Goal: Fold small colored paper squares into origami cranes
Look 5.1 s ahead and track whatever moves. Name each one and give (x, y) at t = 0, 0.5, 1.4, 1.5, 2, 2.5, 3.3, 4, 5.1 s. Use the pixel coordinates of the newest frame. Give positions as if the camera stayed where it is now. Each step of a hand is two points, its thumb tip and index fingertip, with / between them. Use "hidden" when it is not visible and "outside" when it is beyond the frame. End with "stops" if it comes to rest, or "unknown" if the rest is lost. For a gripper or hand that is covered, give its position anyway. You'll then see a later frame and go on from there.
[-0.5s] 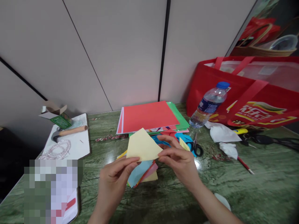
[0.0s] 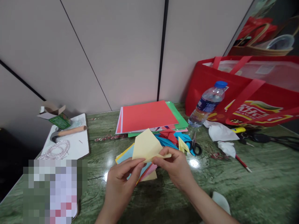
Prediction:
left hand: (143, 165)/(147, 162) (144, 164)/(147, 156) (145, 160)/(130, 142) (145, 160)/(129, 142) (145, 161)/(133, 144) (149, 163)/(147, 158) (146, 164)/(144, 150) (147, 164)/(150, 161) (149, 165)/(151, 161)

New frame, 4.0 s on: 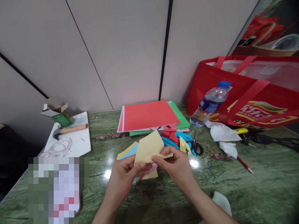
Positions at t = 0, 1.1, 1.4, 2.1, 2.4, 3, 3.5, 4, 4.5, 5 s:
pale yellow origami paper: (150, 148) (150, 147) (151, 147) (154, 146) (154, 146) (153, 146) (152, 148) (148, 143) (163, 176) (155, 163)
left hand: (149, 162)/(151, 159) (151, 163)/(153, 159) (152, 163)/(153, 159) (152, 163)/(153, 157) (149, 160)/(152, 157) (151, 160)/(151, 156) (150, 162)/(151, 159) (147, 157)/(147, 154) (156, 179)/(157, 183) (150, 159)/(151, 163)
right hand: (153, 157)/(163, 161) (155, 154)/(163, 157) (155, 154)/(165, 153) (157, 151)/(165, 143) (157, 153)/(164, 143) (153, 157)/(156, 143) (154, 159)/(152, 151) (167, 142)/(167, 139) (155, 163)/(152, 158) (158, 150)/(156, 149)

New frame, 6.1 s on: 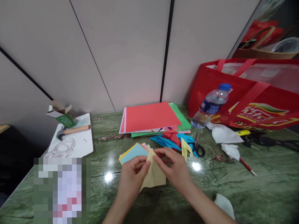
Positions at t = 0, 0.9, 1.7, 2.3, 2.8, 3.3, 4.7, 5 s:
pale yellow origami paper: (154, 172) (152, 175) (151, 176) (150, 178) (150, 178) (149, 178) (149, 184) (150, 182)
left hand: (153, 162)/(153, 161) (151, 161)/(152, 155) (150, 162)/(146, 162) (150, 162)/(146, 162) (151, 163)/(149, 171) (149, 163)/(146, 170) (152, 168)/(149, 176) (154, 169)/(151, 176)
right hand: (156, 156)/(153, 155) (155, 159)/(146, 153) (154, 159)/(148, 155) (152, 167)/(149, 161) (152, 167)/(151, 160) (151, 170)/(152, 161) (149, 175)/(149, 165) (151, 165)/(150, 160)

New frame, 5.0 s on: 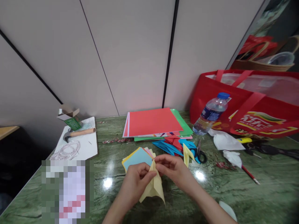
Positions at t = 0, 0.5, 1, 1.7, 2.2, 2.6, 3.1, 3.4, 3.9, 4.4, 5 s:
pale yellow origami paper: (153, 184) (157, 185) (159, 190) (154, 183) (153, 184) (153, 183) (154, 182) (156, 181) (159, 183) (161, 188) (131, 164)
left hand: (157, 171)/(155, 179) (159, 174)/(156, 182) (162, 177)/(158, 187) (158, 167)/(154, 174) (156, 167)/(152, 176) (156, 167)/(154, 174) (156, 167)/(153, 173) (157, 167)/(154, 173) (160, 170)/(155, 173) (155, 165)/(153, 172) (124, 148)/(120, 157)
right hand: (154, 167)/(154, 163) (156, 164)/(158, 171) (157, 164)/(163, 172) (155, 171)/(155, 169) (157, 178)/(153, 168) (155, 178)/(153, 168) (154, 177)/(156, 166) (155, 166)/(154, 168) (156, 164)/(158, 170) (156, 170)/(159, 175) (159, 166)/(161, 173)

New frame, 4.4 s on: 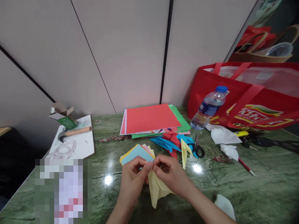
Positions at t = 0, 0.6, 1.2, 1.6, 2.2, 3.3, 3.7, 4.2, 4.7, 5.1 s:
pale yellow origami paper: (158, 185) (127, 163) (156, 185) (157, 173) (160, 187) (151, 168) (151, 166) (152, 168) (150, 162) (150, 162)
left hand: (152, 162)/(150, 170) (119, 147)/(115, 156) (152, 162)/(149, 165) (156, 166)/(154, 170) (162, 176)/(157, 187) (150, 163)/(150, 167) (150, 162)/(149, 166) (149, 160)/(147, 159) (148, 163)/(150, 158) (150, 162)/(149, 160)
right hand: (153, 167)/(156, 173) (156, 163)/(158, 170) (150, 165)/(150, 167) (154, 159)/(156, 162) (161, 150)/(163, 161) (152, 161)/(154, 160) (152, 162)/(155, 158) (153, 161)/(154, 163) stops

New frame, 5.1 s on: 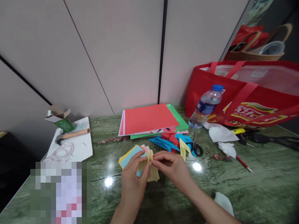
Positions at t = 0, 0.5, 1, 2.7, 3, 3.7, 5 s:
pale yellow origami paper: (149, 163) (150, 164) (150, 167) (157, 191) (155, 187) (155, 190) (160, 173)
left hand: (149, 163)/(148, 161) (148, 162)/(150, 162) (149, 162)/(149, 162) (164, 173)/(153, 189) (159, 169)/(155, 184) (151, 161)/(147, 173) (155, 172)/(150, 182)
right hand: (152, 162)/(151, 163) (152, 163)/(152, 164) (151, 165)/(152, 166) (149, 166)/(155, 170) (150, 163)/(153, 165) (147, 168)/(155, 175) (157, 151)/(159, 157)

